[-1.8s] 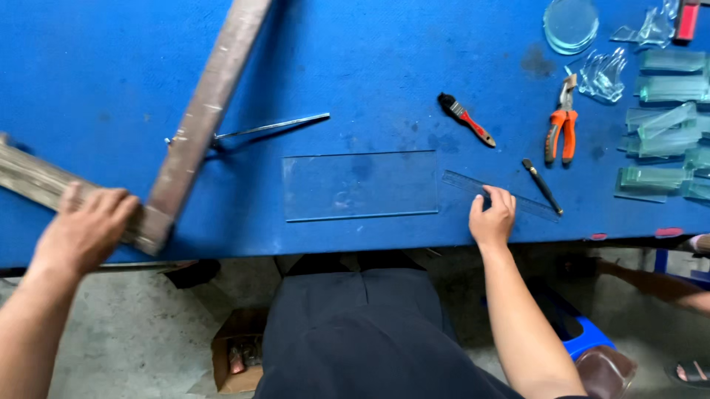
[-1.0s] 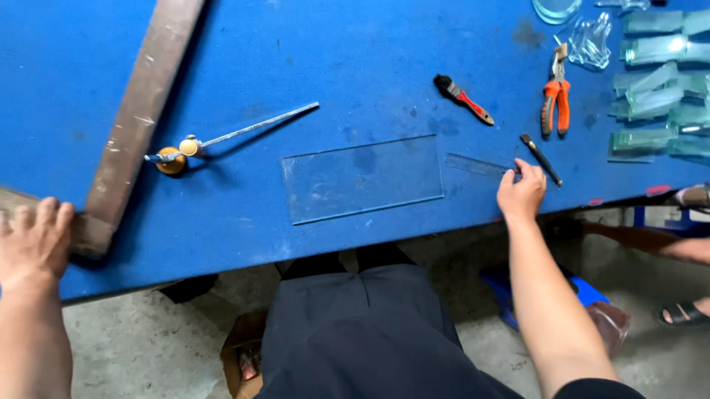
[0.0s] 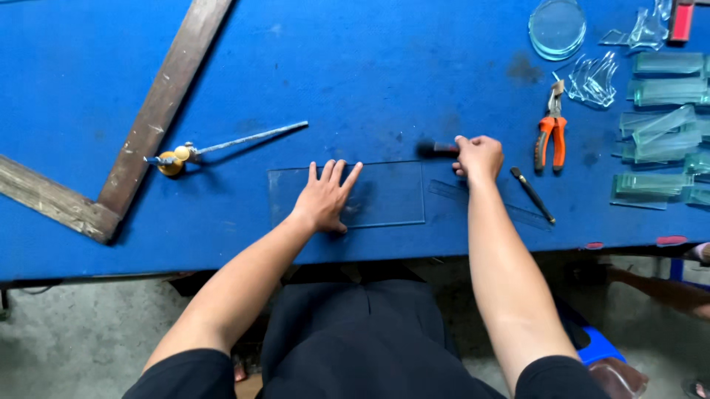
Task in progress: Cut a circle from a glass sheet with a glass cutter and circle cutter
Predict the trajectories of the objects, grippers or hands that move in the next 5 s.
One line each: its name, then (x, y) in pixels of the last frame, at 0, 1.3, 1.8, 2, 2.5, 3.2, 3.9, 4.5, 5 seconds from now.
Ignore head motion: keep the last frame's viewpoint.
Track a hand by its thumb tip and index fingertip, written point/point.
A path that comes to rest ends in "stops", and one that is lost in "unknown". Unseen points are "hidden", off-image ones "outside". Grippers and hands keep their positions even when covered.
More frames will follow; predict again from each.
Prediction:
red-handled paintbrush: (453, 149) (365, 224) (365, 229) (365, 229) (365, 229) (365, 229) (365, 229) (397, 211) (478, 150)
clear glass sheet: (347, 196) (344, 166) (343, 166) (344, 166) (389, 163) (388, 161) (388, 144) stops
clear rectangular glass piece: hidden hidden hidden hidden (310, 172) (305, 171) (216, 210) (206, 214) (206, 214)
left hand: (342, 234)/(360, 163) (341, 203)/(354, 133) (336, 168)/(300, 132) (338, 169)/(303, 135) (341, 174)/(304, 136) (317, 204)/(325, 131) (236, 237)/(214, 173) (181, 150)/(174, 135) (281, 128)/(274, 120)
right hand: (458, 140)/(461, 145) (360, 223)/(363, 210) (390, 157)/(397, 139) (373, 155)/(391, 124) (370, 160)/(390, 125) (384, 196)/(357, 134) (362, 157)/(391, 110) (389, 203)/(391, 199) (424, 160)/(434, 145)

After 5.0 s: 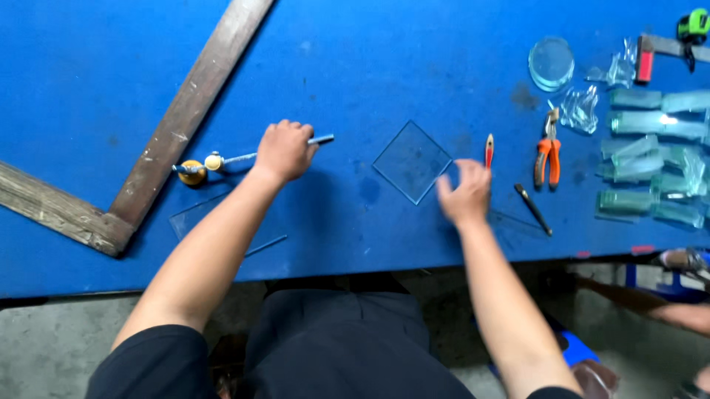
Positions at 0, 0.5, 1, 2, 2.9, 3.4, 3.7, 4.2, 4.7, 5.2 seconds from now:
circle cutter with brass suction base and metal arm: (230, 160) (229, 162) (225, 161) (439, 181) (429, 190) (435, 194) stops
clear glass sheet: (413, 162) (413, 162) (407, 186) (408, 186) (399, 192) stops
left hand: (314, 146)/(308, 138) (205, 191)/(192, 153) (220, 172)/(214, 159) (388, 166)/(394, 133) (381, 203)/(382, 171) (390, 203)/(390, 180) stops
right hand: (445, 179)/(455, 166) (403, 196)/(417, 139) (407, 223)/(405, 165) (471, 168)/(464, 174) (454, 178)/(448, 183) (458, 182)/(455, 187) (456, 184)/(455, 188) (461, 189)/(458, 191) (466, 199)/(459, 204) (417, 176)/(413, 179)

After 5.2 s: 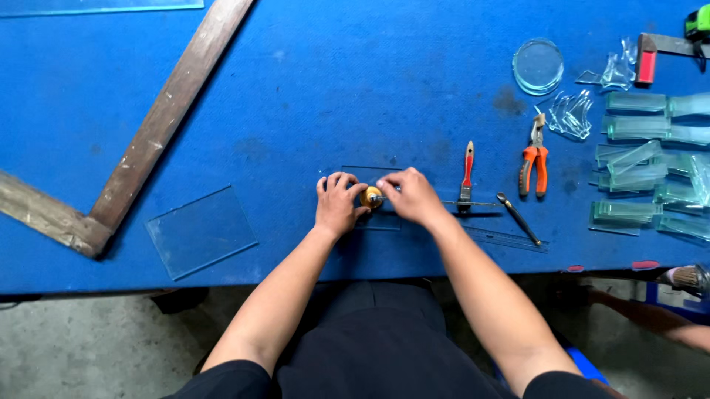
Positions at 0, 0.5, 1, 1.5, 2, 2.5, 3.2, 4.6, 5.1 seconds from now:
red-handled paintbrush: (466, 180) (466, 180) (466, 180) (466, 180) (466, 180) (466, 180) (476, 166) (412, 210) (396, 188)
circle cutter with brass suction base and metal arm: (408, 201) (411, 201) (404, 200) (402, 201) (403, 200) (409, 201) (415, 201) (413, 173) (360, 160)
left hand: (366, 213)/(364, 189) (370, 211)/(369, 186) (368, 211)/(369, 188) (368, 211)/(368, 188) (370, 211)/(368, 189) (369, 211)/(368, 188) (428, 185)/(427, 179) (438, 168)/(445, 143) (355, 125)/(347, 123)
right hand: (381, 183)/(378, 186) (401, 168)/(397, 166) (370, 196)/(377, 195) (374, 198)/(372, 201) (374, 195)/(369, 196) (386, 194)/(382, 173) (471, 167)/(481, 155) (405, 215)/(405, 213) (390, 189)/(386, 184)

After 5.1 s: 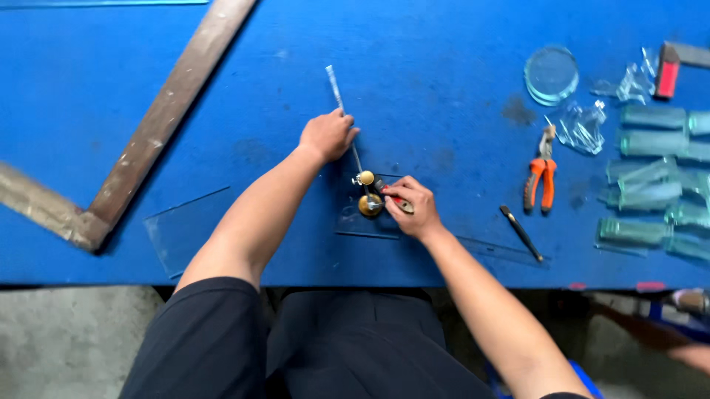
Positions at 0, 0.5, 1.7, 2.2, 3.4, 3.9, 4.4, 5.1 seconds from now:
red-handled paintbrush: (393, 198) (350, 179) (376, 227) (409, 258) (457, 168) stops
circle cutter with brass suction base and metal arm: (359, 165) (329, 204) (414, 210) (417, 194) (366, 164) (365, 164) (365, 164) (373, 166)
left hand: (355, 130)/(347, 127) (282, 207)/(282, 212) (420, 296)/(415, 278) (388, 182)/(383, 180) (343, 152)/(344, 151) (339, 203)/(338, 168) (341, 224)/(341, 171) (341, 225)/(341, 172)
right hand: (387, 199)/(383, 193) (355, 183)/(351, 179) (367, 234)/(373, 245) (404, 257)/(402, 250) (454, 169)/(447, 178) (363, 141)/(360, 148) (362, 148)/(366, 151) (374, 148)/(378, 153)

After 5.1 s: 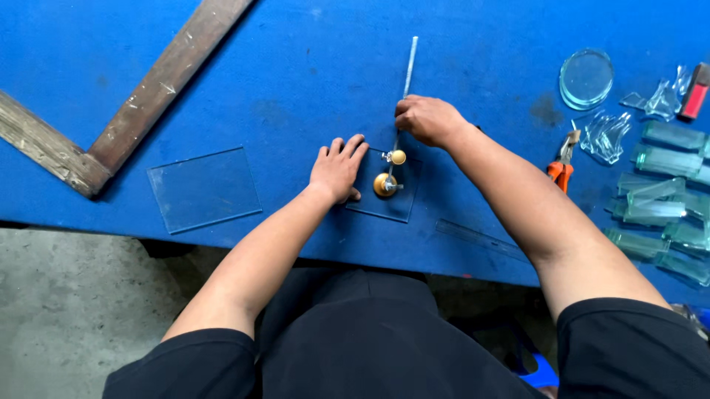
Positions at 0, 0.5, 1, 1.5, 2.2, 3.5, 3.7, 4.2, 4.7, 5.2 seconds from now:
circle cutter with brass suction base and metal arm: (396, 144) (416, 152) (429, 170) (433, 198) (407, 226) (375, 224) stops
left hand: (357, 200)/(365, 146) (358, 201)/(366, 148) (359, 200)/(367, 148) (360, 200)/(367, 146) (360, 199)/(368, 147) (361, 219)/(354, 215) (363, 274)/(355, 272) (365, 276)/(362, 277) (366, 278)/(362, 279) (392, 229)/(370, 197)
right hand: (400, 126)/(404, 131) (427, 140)/(433, 146) (445, 168)/(447, 171) (444, 205)/(444, 206) (411, 240)/(411, 240) (403, 223)/(402, 213) (400, 225)/(396, 212) stops

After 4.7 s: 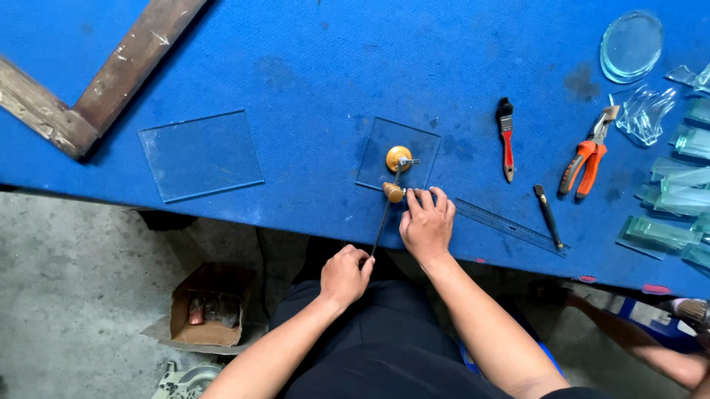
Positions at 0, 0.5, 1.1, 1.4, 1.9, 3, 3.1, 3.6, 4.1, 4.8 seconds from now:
circle cutter with brass suction base and metal arm: (388, 206) (389, 204) (388, 205) (386, 204) (369, 191) (364, 134) (369, 130) (388, 116) (413, 119) (430, 139)
left hand: (373, 260)/(369, 261) (405, 210)/(382, 173) (394, 212)/(377, 181) (395, 211)/(379, 207) (372, 200)/(359, 200) (368, 144)/(357, 129) (372, 141)/(362, 124) (390, 129)/(386, 108) (409, 121)/(418, 105) (424, 137)/(456, 129)
right hand: (411, 212)/(407, 193) (410, 211)/(409, 192) (419, 189)/(409, 121) (417, 190)/(410, 123) (418, 191)/(411, 124) (421, 190)/(417, 123) (422, 191)/(418, 123) (420, 187)/(456, 114) (420, 187)/(475, 136) (422, 186)/(480, 144)

